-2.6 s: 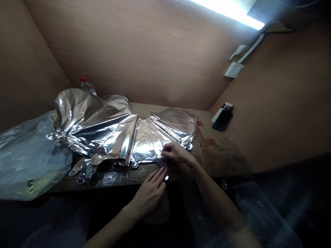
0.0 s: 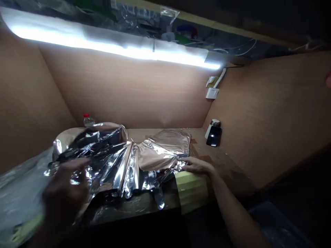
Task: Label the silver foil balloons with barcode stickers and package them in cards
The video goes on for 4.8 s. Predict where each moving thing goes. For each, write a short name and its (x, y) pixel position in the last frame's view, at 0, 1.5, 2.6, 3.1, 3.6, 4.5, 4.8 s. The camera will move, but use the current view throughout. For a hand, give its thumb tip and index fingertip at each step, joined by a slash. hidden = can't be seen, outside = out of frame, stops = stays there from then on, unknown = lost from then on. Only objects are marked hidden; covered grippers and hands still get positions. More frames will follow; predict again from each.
yellow barcode sticker sheet: (192, 191) (145, 215) (147, 221) (154, 229) (152, 225) (161, 233) (171, 205)
left hand: (111, 175)/(113, 163) (143, 195)/(140, 196) (153, 198)/(154, 206) (152, 205)/(155, 211) (151, 209)/(157, 213) (158, 217)/(163, 219) (173, 182)/(172, 184)
right hand: (182, 168)/(175, 160) (158, 201)/(150, 192) (159, 205)/(152, 201) (160, 186)/(160, 171) (185, 138)/(190, 129) (158, 184)/(162, 180) (183, 195)/(183, 202)

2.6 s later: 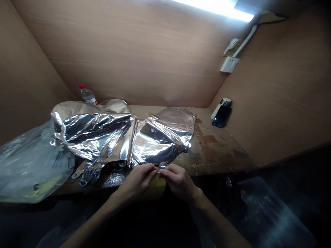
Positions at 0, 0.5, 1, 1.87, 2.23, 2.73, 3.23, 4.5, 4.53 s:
yellow barcode sticker sheet: (154, 188) (160, 195) (158, 191) (166, 197) (176, 177) (192, 174) (174, 175) (157, 179) (157, 179)
silver foil balloon: (162, 136) (162, 136) (164, 133) (161, 133) (161, 133) (167, 133) (90, 126) (99, 134) (99, 134)
left hand: (159, 170)/(160, 177) (158, 176)/(161, 181) (157, 179)/(162, 182) (164, 185)/(167, 186) (178, 157)/(176, 160) (173, 129)/(170, 135) (74, 142)/(75, 137) (157, 180)/(159, 160) (158, 180)/(159, 160)
right hand: (165, 176)/(158, 173) (166, 160)/(167, 147) (192, 116)/(199, 106) (163, 158)/(166, 155) (188, 169)/(187, 174) (207, 166)/(206, 172) (184, 157)/(181, 158) (164, 175)/(164, 181) (164, 174)/(164, 180)

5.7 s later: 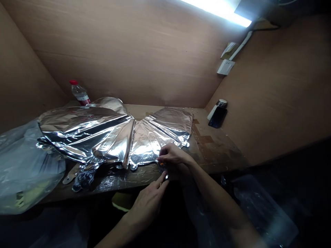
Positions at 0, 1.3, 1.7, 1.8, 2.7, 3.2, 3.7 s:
yellow barcode sticker sheet: (123, 202) hidden hidden hidden (187, 167) (189, 170) (188, 170)
silver foil balloon: (160, 135) (162, 133) (163, 133) (161, 133) (165, 131) stops
left hand: (158, 197)/(173, 179) (185, 146)/(180, 144) (181, 141)/(178, 143) (181, 140)/(177, 141) (182, 148)/(179, 140) (181, 145)/(173, 143) (176, 142)/(174, 144)

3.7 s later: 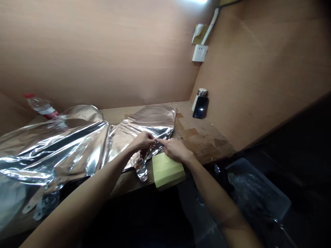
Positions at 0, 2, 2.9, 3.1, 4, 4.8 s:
yellow barcode sticker sheet: (168, 171) (157, 181) (115, 224) (115, 229) (118, 232) (128, 231)
silver foil balloon: (142, 134) (47, 157) stops
left hand: (154, 143)/(153, 145) (103, 194)/(104, 171) (113, 216)/(112, 187) (115, 214)/(114, 187) (112, 220)/(120, 197) (127, 215)/(143, 187)
right hand: (164, 148)/(158, 141) (154, 159)/(150, 155) (119, 206)/(117, 211) (121, 201)/(122, 210) (128, 188)/(128, 193) (135, 163)/(137, 165)

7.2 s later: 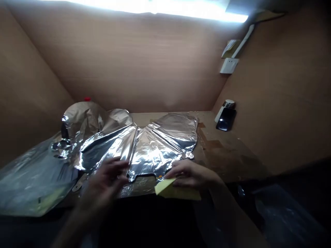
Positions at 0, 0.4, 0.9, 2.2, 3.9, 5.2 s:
yellow barcode sticker sheet: (177, 189) (161, 213) (148, 198) hidden (153, 203) (145, 200)
left hand: (139, 181)/(137, 163) (157, 196)/(155, 176) (153, 198)/(153, 177) (153, 220)/(167, 201) unknown
right hand: (173, 184)/(165, 180) (169, 192)/(167, 187) (162, 189)/(161, 193) (162, 168)/(167, 168) (168, 191)/(163, 189) (160, 190)/(157, 187)

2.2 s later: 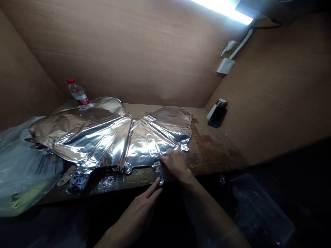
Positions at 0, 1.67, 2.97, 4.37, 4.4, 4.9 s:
yellow barcode sticker sheet: hidden (159, 192) (148, 190) (145, 207) (145, 207) (152, 202)
right hand: (160, 160)/(164, 160) (173, 181)/(166, 179) (163, 180)/(161, 177) (164, 188)/(162, 189) (164, 189)/(163, 191) (166, 179)/(166, 183)

